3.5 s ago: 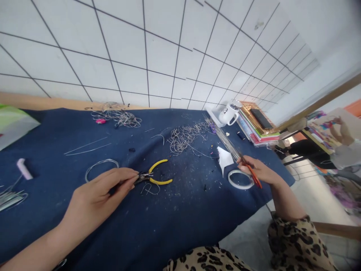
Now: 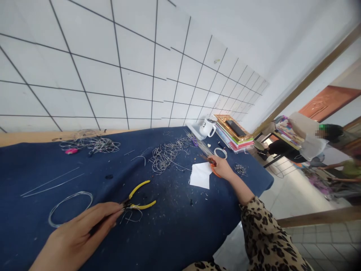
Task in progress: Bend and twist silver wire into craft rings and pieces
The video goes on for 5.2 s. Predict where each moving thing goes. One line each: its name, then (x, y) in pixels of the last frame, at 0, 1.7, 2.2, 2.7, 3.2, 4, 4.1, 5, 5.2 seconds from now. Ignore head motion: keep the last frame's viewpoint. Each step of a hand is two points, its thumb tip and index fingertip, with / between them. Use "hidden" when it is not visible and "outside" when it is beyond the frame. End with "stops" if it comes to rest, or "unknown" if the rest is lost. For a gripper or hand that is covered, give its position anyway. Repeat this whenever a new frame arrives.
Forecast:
red-handled scissors: (213, 166) (228, 159) (219, 170) (190, 176) (139, 197) (130, 207) (130, 205) stops
small twisted silver wire piece: (127, 207) (125, 208) (126, 207) (122, 201) (102, 192) (88, 191) (90, 190) (87, 185) (88, 184)
thick coil of silver wire: (221, 154) (221, 154) (211, 159) (206, 162) (197, 166) stops
white paper sheets: (201, 175) (232, 149) (208, 151) stops
left hand: (117, 221)/(120, 207) (118, 216)/(123, 207) (118, 218)/(122, 208) (106, 212)/(113, 204) (92, 198)/(96, 200) (76, 200)/(81, 196) (77, 198)/(82, 194) (65, 201)/(82, 193) (66, 201)/(82, 193)
right hand: (212, 166)/(208, 159) (228, 157)/(226, 151) (220, 169)/(214, 162) (180, 180)/(179, 169) (119, 199)/(122, 189) (106, 221)/(113, 222) (107, 217)/(114, 220) (112, 213)/(114, 222) (113, 210)/(115, 220)

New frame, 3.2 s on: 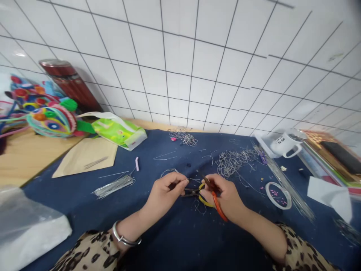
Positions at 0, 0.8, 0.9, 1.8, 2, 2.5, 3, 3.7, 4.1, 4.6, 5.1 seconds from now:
red-handled scissors: (215, 200) (211, 206) (211, 205) (213, 204) (213, 204) (211, 206) (210, 203) (209, 204) (207, 208) (209, 214) (214, 203)
small twisted silver wire piece: (191, 180) (187, 176) (188, 176) (187, 172) (187, 171) (187, 176) (187, 173) (187, 174) (186, 178) (183, 173) (184, 179)
left hand: (187, 182)/(187, 184) (181, 179)/(183, 177) (182, 178)/(183, 177) (176, 177)/(184, 176) (176, 177)/(184, 176) (181, 182)/(183, 184) (183, 177)/(184, 180) (185, 179)/(186, 177) (185, 180)/(184, 181) (178, 172)/(181, 170) (179, 176)/(185, 174)
right hand: (202, 193)/(203, 185) (199, 210)/(196, 211) (199, 206)/(197, 209) (203, 205)/(199, 212) (203, 203)/(199, 211) (201, 204)/(196, 212) (200, 203)/(195, 210) (198, 203)/(194, 208) (194, 210)/(193, 209) (195, 222)/(194, 213) (205, 204)/(201, 211)

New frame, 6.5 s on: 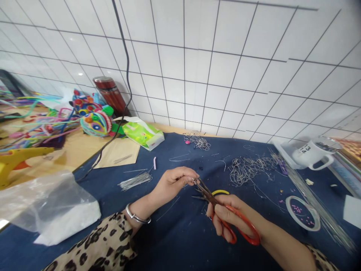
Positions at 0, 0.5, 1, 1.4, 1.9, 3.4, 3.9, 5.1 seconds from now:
small twisted silver wire piece: (196, 181) (197, 180) (193, 183) (191, 187) stops
left hand: (192, 178)/(197, 179) (193, 180)/(197, 180) (191, 181)/(193, 183) (191, 183)/(191, 187) stops
right hand: (216, 206)/(211, 215) (216, 206)/(210, 214) (215, 207)/(209, 218) (214, 208)/(208, 222) (214, 209)/(208, 222) (215, 210)/(207, 226) stops

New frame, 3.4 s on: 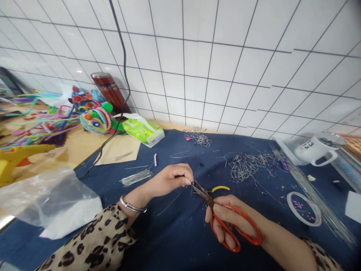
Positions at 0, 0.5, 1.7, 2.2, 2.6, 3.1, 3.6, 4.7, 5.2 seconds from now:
red-handled scissors: (222, 211) (222, 210) (222, 210) (222, 212) (220, 215) (218, 218) (220, 212) stops
small twisted silver wire piece: (192, 185) (191, 184) (191, 185) (191, 188) (192, 189) (196, 187) (203, 195) (194, 176) (194, 177)
left hand: (192, 181)/(191, 186) (191, 179)/(191, 184) (191, 179)/(190, 184) (191, 182)/(191, 186) (192, 181)/(191, 184) (194, 180)/(194, 182) (200, 189)/(194, 188) (192, 176)/(193, 177) (192, 177)/(194, 177)
right hand: (215, 206)/(208, 221) (215, 208)/(208, 220) (215, 207)/(207, 220) (214, 210)/(207, 222) (208, 216)/(205, 221) (203, 222)/(203, 213) (208, 212)/(204, 207) (211, 210)/(204, 215) (210, 209)/(205, 215)

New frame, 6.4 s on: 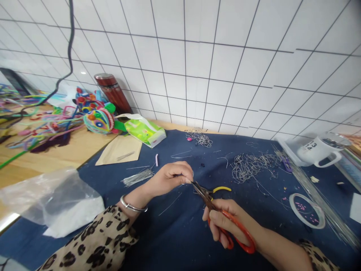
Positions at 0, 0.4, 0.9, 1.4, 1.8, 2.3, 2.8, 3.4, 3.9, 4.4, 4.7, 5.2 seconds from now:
red-handled scissors: (221, 214) (220, 216) (219, 218) (220, 218) (218, 220) (218, 221) (220, 215) (218, 214) (218, 212) (220, 207) (221, 206) (222, 204)
small twisted silver wire piece: (192, 182) (189, 188) (189, 189) (189, 190) (191, 190) (195, 190) (193, 189) (195, 189) (193, 190) (196, 183) stops
left hand: (191, 180)/(192, 183) (190, 184)/(191, 189) (191, 186)/(189, 191) (191, 186)/(189, 191) (193, 184)/(190, 189) (195, 184)/(193, 185) (193, 185)/(191, 187) (195, 184)/(192, 185) (194, 183)/(192, 187) (194, 180)/(194, 182) (193, 178)/(196, 177) (192, 180)/(193, 182)
right hand: (210, 212)/(206, 221) (207, 216)/(205, 224) (207, 221)/(207, 224) (207, 221)/(205, 222) (203, 222)/(202, 219) (203, 224)/(202, 216) (206, 221)/(204, 219) (207, 220)/(205, 212) (207, 218)/(208, 207) (208, 213)/(206, 206) stops

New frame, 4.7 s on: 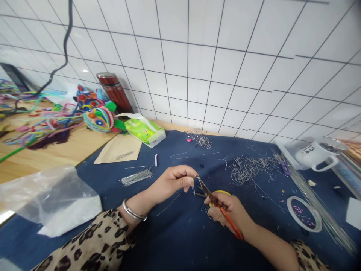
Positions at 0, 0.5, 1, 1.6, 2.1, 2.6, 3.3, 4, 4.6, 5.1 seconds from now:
red-handled scissors: (220, 207) (220, 206) (217, 203) (216, 204) (220, 205) (217, 202) (217, 201) (220, 207) (220, 198) (222, 205)
left hand: (192, 179)/(195, 178) (191, 181)/(192, 183) (193, 181)/(194, 183) (191, 181)/(191, 184) (192, 181)/(193, 184) (191, 180)/(192, 184) (192, 180)/(193, 185) (193, 181)/(193, 185) (193, 180)/(192, 186) (191, 181)/(195, 182)
right hand: (207, 212)/(206, 205) (208, 213)/(206, 207) (210, 206)/(212, 196) (208, 208)/(211, 195) (207, 210)/(206, 201) (211, 205)/(212, 191) (211, 205)/(212, 193) (208, 217)/(206, 209) (221, 199)/(215, 186) (212, 212)/(208, 210)

